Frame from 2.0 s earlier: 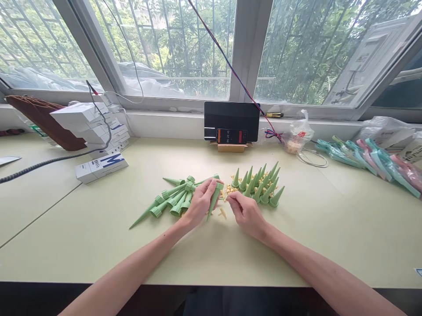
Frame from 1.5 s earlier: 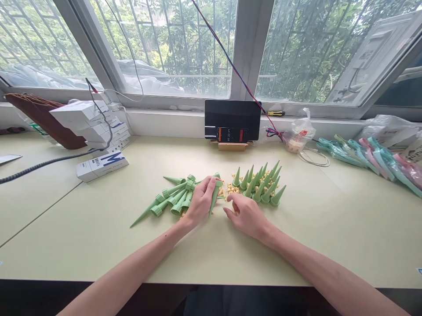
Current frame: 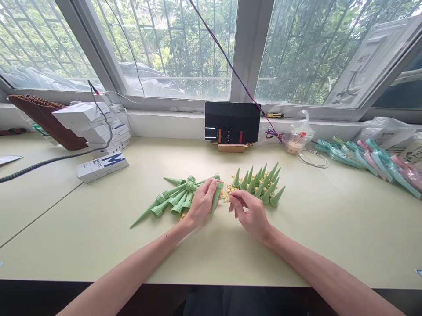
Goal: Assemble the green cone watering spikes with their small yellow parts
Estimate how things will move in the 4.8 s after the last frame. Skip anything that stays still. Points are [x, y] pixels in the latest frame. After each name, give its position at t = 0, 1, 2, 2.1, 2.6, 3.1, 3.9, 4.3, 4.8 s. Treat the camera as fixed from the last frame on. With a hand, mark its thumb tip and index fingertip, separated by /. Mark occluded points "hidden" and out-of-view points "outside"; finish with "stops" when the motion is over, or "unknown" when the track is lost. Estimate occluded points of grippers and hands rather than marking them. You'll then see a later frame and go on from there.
right hand: [233, 198]/[229, 200] [234, 196]/[232, 198] [234, 196]/[234, 197] [234, 196]/[234, 196] [233, 197]/[233, 197] [232, 199]/[232, 198] [231, 200]/[232, 198] [230, 199]/[232, 196] [228, 200]/[228, 189]

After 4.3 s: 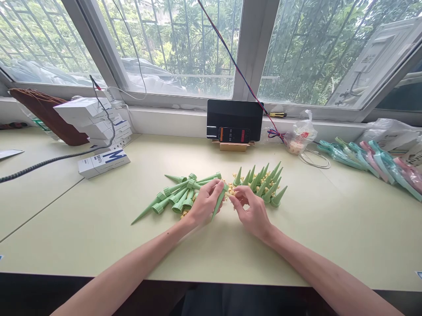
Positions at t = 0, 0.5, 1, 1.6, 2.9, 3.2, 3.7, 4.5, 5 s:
green cone watering spike: [220, 200] [218, 200] [217, 200] [217, 199] [221, 204] [223, 206] [228, 203] [221, 203] [217, 203]
left hand: [225, 182]/[225, 192] [224, 180]/[224, 191] [224, 181]/[226, 190] [225, 182]/[225, 192] [227, 186]/[228, 196] [227, 189]/[231, 192] [231, 193]/[233, 186] [228, 186]/[227, 197] [228, 189]/[224, 204]
right hand: [232, 198]/[233, 194] [230, 199]/[229, 187] [229, 199]/[228, 190] [228, 201]/[228, 199] [234, 199]/[238, 215] [237, 195]/[237, 212] [241, 190]/[238, 210] [239, 193]/[232, 202] [235, 202]/[231, 204]

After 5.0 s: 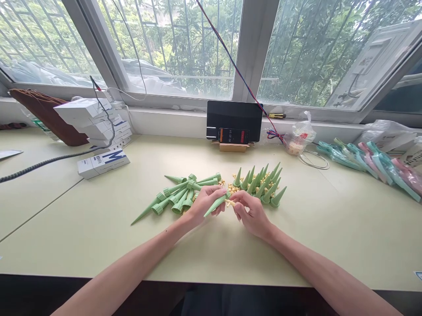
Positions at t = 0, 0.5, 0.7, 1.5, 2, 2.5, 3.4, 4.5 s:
green cone watering spike: [217, 204] [217, 206] [219, 205] [221, 207] [220, 208] [222, 211] [225, 209] [222, 200]
small yellow valve: [229, 202] [230, 207] [231, 205] [232, 200] [232, 202] [231, 199] [234, 194] [231, 193]
left hand: [228, 189]/[224, 204] [230, 192]/[223, 208] [229, 191]/[223, 206] [227, 188]/[221, 201] [228, 189]/[222, 202] [230, 193]/[223, 204] [233, 196]/[236, 194] [225, 183]/[225, 193]
right hand: [235, 203]/[231, 204] [229, 213]/[225, 210] [227, 212]/[229, 208] [230, 207]/[230, 202] [229, 207]/[228, 202] [234, 203]/[231, 202] [237, 195]/[236, 194] [232, 197]/[230, 189]

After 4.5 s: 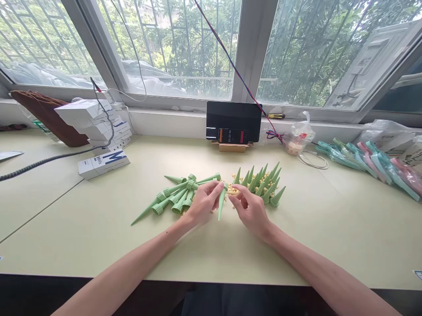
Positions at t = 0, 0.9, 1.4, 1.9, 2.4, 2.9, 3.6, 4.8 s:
left hand: [224, 183]/[225, 193] [226, 187]/[224, 197] [227, 188]/[227, 193] [229, 191]/[232, 188] [229, 191]/[233, 186] [230, 192]/[231, 181] [234, 203]/[235, 183] [235, 199]/[234, 184]
right hand: [232, 197]/[230, 189] [234, 196]/[230, 195] [234, 195]/[230, 198] [235, 194]/[237, 205] [235, 194]/[234, 206] [236, 192]/[235, 205] [235, 195]/[241, 209] [229, 197]/[234, 194]

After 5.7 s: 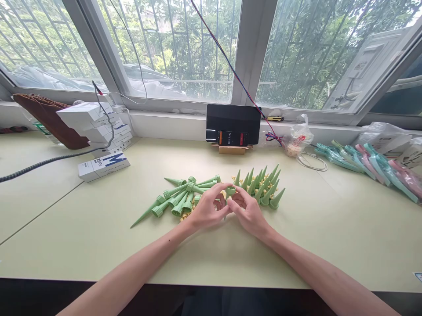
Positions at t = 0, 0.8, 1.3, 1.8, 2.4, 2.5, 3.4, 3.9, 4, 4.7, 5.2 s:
left hand: [231, 203]/[235, 186] [231, 203]/[236, 188] [233, 203]/[236, 189] [234, 204]/[234, 195] [231, 206]/[236, 190] [231, 205]/[235, 190] [228, 205]/[233, 188] stops
right hand: [229, 200]/[228, 187] [229, 200]/[228, 189] [231, 199]/[227, 193] [231, 199]/[228, 196] [231, 200]/[227, 195] [230, 199]/[226, 194] [230, 200]/[231, 189] [229, 199]/[233, 189] [229, 199]/[233, 190] [230, 199]/[234, 191] [230, 198]/[235, 197]

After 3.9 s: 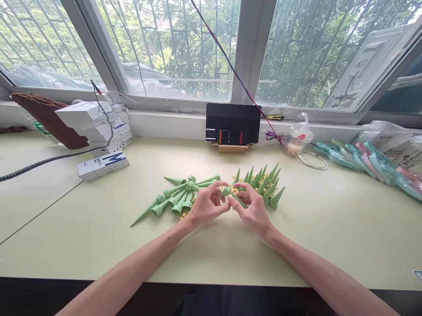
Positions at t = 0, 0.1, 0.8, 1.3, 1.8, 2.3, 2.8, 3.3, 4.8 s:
green cone watering spike: [235, 197] [235, 198] [234, 194] [236, 193] [236, 195] [236, 196] [235, 196] [236, 195] [238, 187]
right hand: [229, 198]/[232, 188] [229, 197]/[232, 189] [230, 198]/[234, 190] [230, 197]/[234, 196] [230, 198]/[234, 196] [229, 198]/[233, 196] [230, 198]/[233, 198] [231, 198]/[237, 194] [231, 200]/[250, 173]

